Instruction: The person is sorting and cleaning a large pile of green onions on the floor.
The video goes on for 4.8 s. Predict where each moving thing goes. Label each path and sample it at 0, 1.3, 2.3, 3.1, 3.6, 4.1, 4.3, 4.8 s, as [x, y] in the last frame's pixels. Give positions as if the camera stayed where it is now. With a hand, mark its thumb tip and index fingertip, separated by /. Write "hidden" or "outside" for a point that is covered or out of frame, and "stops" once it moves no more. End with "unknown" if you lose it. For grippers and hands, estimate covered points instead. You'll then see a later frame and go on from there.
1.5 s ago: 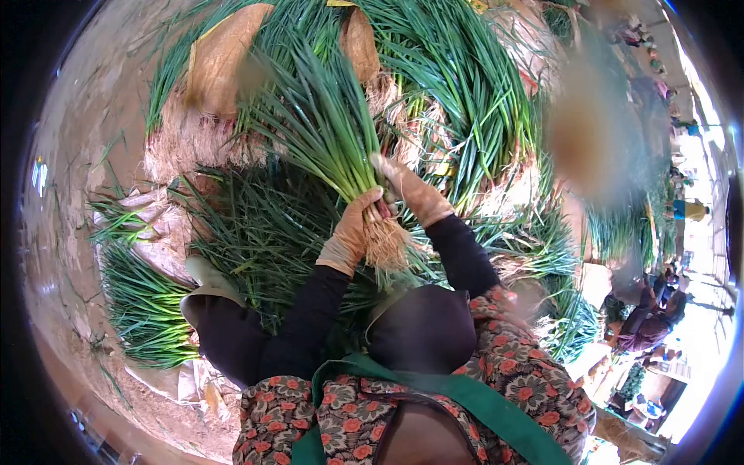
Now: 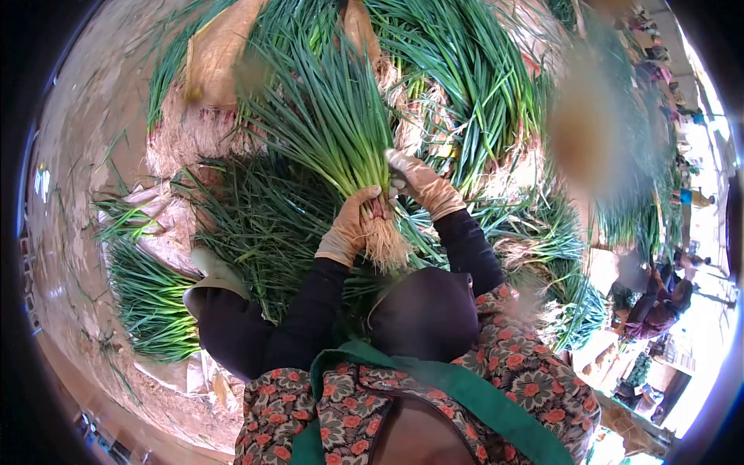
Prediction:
bunch of green onions: [349, 160] [361, 160] [456, 140] [442, 155] [439, 157] [451, 155] [454, 156] [459, 162]
single green onion: hidden hidden [493, 118] [474, 121] hidden hidden hidden hidden
left hand: [377, 186]/[383, 191] [382, 194]/[385, 197] [482, 165]/[483, 174] [460, 180]/[464, 178] [462, 189]/[464, 196] [465, 177]/[474, 183] [474, 183]/[480, 184] [480, 197]/[481, 190]
right hand: [389, 155]/[377, 161] [485, 157]/[477, 157] [477, 204]/[472, 184] [463, 176]/[469, 178] [471, 178]/[462, 175] [512, 163]/[512, 160] [480, 146]/[475, 143] [473, 180]/[475, 177]

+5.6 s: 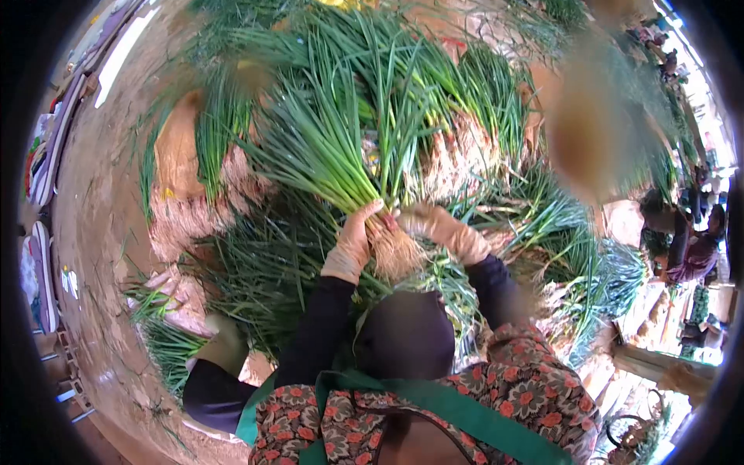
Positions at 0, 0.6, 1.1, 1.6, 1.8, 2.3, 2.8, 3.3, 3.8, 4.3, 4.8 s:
bunch of green onions: [342, 180] [341, 187] [336, 193] [336, 195] [339, 193] [340, 198] [338, 196] [342, 191] [324, 178] [338, 188] [335, 193]
single green onion: hidden hidden hidden hidden hidden hidden hidden hidden [418, 107] [357, 149] hidden
left hand: [377, 201]/[385, 206] [374, 205]/[380, 205] [348, 212]/[367, 219] [370, 214]/[379, 217] [371, 213]/[377, 218] [374, 221]/[374, 220] [366, 212]/[379, 212] [369, 213]/[377, 215] [335, 199]/[361, 182] [364, 203]/[377, 203] [362, 215]/[376, 214]
right hand: [404, 224]/[398, 215] [400, 175]/[386, 178] [378, 187]/[367, 203] [390, 194]/[399, 188] [380, 197]/[394, 195] [380, 213]/[381, 210] [403, 181]/[412, 180] [377, 191]/[379, 190] [426, 157]/[432, 153] [397, 234]/[390, 219] [386, 208]/[391, 203]

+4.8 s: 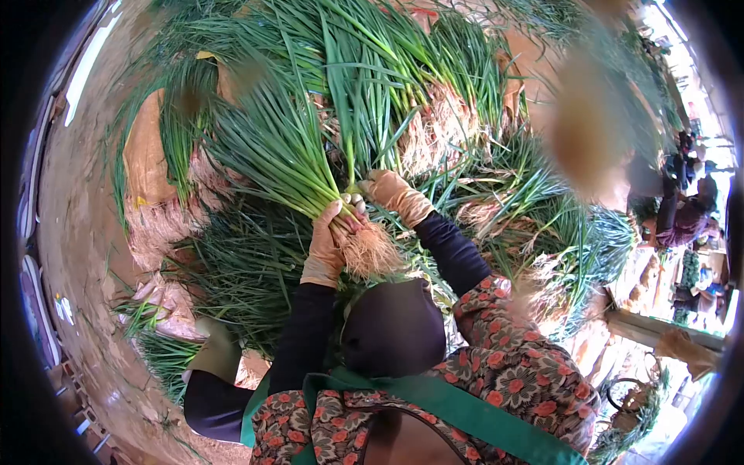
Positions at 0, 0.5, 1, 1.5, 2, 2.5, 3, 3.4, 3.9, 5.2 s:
bunch of green onions: [305, 180] [292, 170] [299, 167] [302, 173] [293, 183] [289, 182] [293, 177] [295, 178] [297, 184] [303, 187]
single green onion: hidden [396, 55] [383, 120] [353, 147] hidden hidden hidden hidden hidden hidden
single green onion: hidden hidden hidden hidden hidden [344, 161] [352, 130] [343, 133] hidden hidden
left hand: [335, 202]/[351, 198] [314, 198]/[336, 179] [337, 192]/[352, 188] [337, 203]/[355, 210] [320, 199]/[336, 211] [310, 202]/[328, 187] [319, 192]/[338, 195] [328, 192]/[343, 209] [317, 205]/[336, 200] [334, 203]/[351, 215]
right hand: [362, 189]/[367, 183] [423, 97]/[426, 87] [364, 216]/[357, 193] [359, 176]/[352, 190] [373, 144]/[361, 152] [359, 229]/[355, 222] [352, 207]/[349, 192] [348, 148]/[333, 151] [322, 168]/[324, 169] [342, 160]/[336, 164]

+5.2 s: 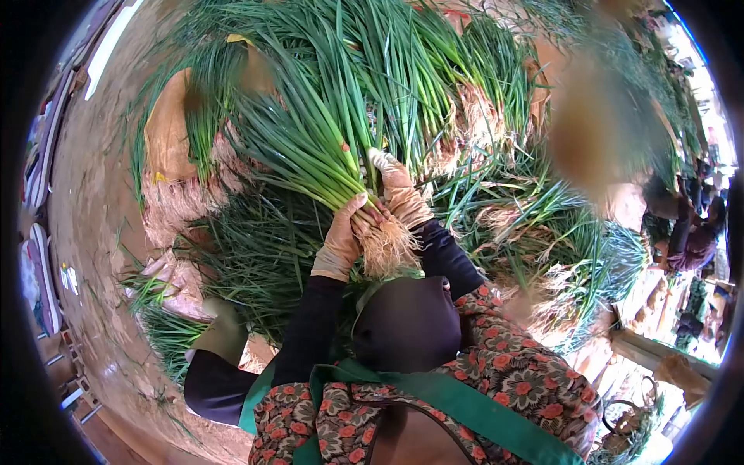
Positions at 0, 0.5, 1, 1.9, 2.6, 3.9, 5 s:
bunch of green onions: [331, 174] [336, 176] [321, 184] [322, 175] [327, 181] [327, 164] [286, 176]
small clump of green onions: hidden hidden hidden hidden hidden [409, 91] [395, 110]
left hand: [361, 193]/[376, 207] [362, 195]/[375, 210] [324, 205]/[347, 190] [334, 201]/[358, 195] [345, 207]/[364, 201] [325, 201]/[356, 191] [296, 205]/[329, 191]
right hand: [371, 152]/[364, 155] [363, 157]/[365, 158] [387, 187]/[393, 188] [433, 121]/[437, 121] [433, 204]/[429, 202] [402, 137]/[408, 126] [396, 166]/[407, 157]

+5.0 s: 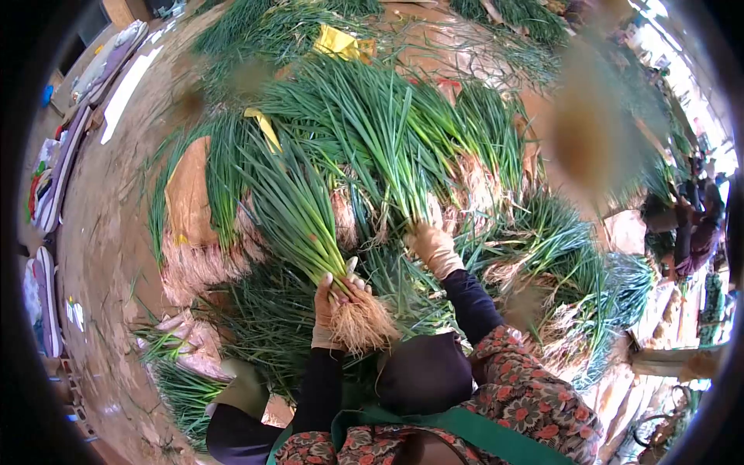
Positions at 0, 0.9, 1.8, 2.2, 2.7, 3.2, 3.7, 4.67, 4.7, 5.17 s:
bunch of green onions: [316, 250] [328, 257] [336, 255] [332, 261] [322, 267] [331, 253] [336, 256] [339, 259] [339, 257] [345, 264]
small clump of green onions: [403, 186] [392, 199] hidden hidden hidden hidden hidden hidden hidden hidden
single green onion: hidden hidden hidden hidden [387, 194] [372, 212] [354, 206] hidden hidden hidden
single green onion: hidden hidden hidden hidden hidden hidden hidden [393, 227] [387, 230] [368, 238]
left hand: [326, 275]/[353, 262] [337, 276]/[361, 273] [349, 272]/[368, 272] [342, 279]/[359, 279] [331, 282]/[355, 277] [344, 279]/[364, 281] [346, 287]/[361, 290] [352, 278]/[371, 277] [355, 279]/[371, 278] [359, 280]/[375, 284]
right hand: [408, 237]/[417, 228] [380, 239]/[369, 238] [378, 267]/[382, 255] [374, 237]/[366, 243] [379, 232]/[389, 228] [371, 278]/[367, 268] [359, 242]/[352, 248] [390, 284]/[393, 273] [386, 290]/[388, 278] [385, 253]/[382, 251]

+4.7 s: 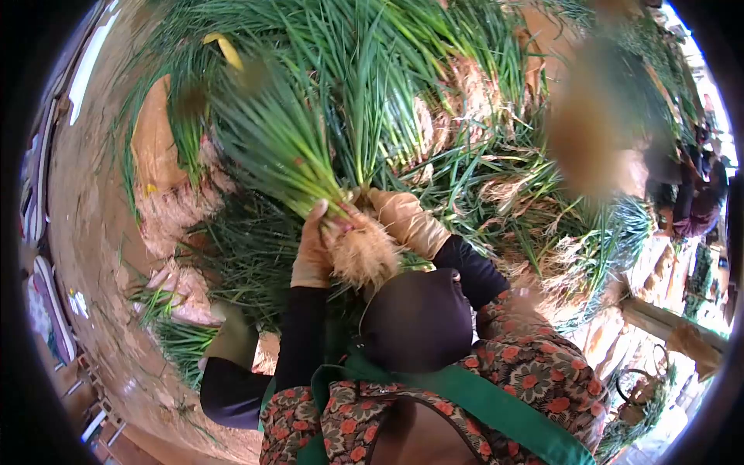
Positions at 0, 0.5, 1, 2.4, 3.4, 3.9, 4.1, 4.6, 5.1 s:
bunch of green onions: [305, 177] [313, 184] [308, 190] [308, 193] [309, 197] [299, 201] [291, 192] [302, 192] [269, 213]
single green onion: [364, 139] [341, 150] hidden hidden hidden hidden hidden hidden hidden
few green onions: hidden hidden hidden hidden hidden [366, 107] [358, 113] [351, 135] [351, 135]
left hand: [324, 202]/[345, 198] [331, 203]/[351, 205] [319, 207]/[343, 205] [317, 216]/[341, 210] [317, 216]/[339, 215] [299, 219]/[332, 206] [292, 214]/[329, 194] [304, 212]/[328, 213] [263, 239]/[292, 222]
right hand: [364, 212]/[368, 197] [362, 167]/[360, 165] [357, 165]/[350, 174] [370, 190]/[366, 185] [352, 190]/[353, 186] [380, 161]/[386, 149] [387, 159]/[385, 144] [348, 186]/[337, 188] [439, 179]/[428, 159]

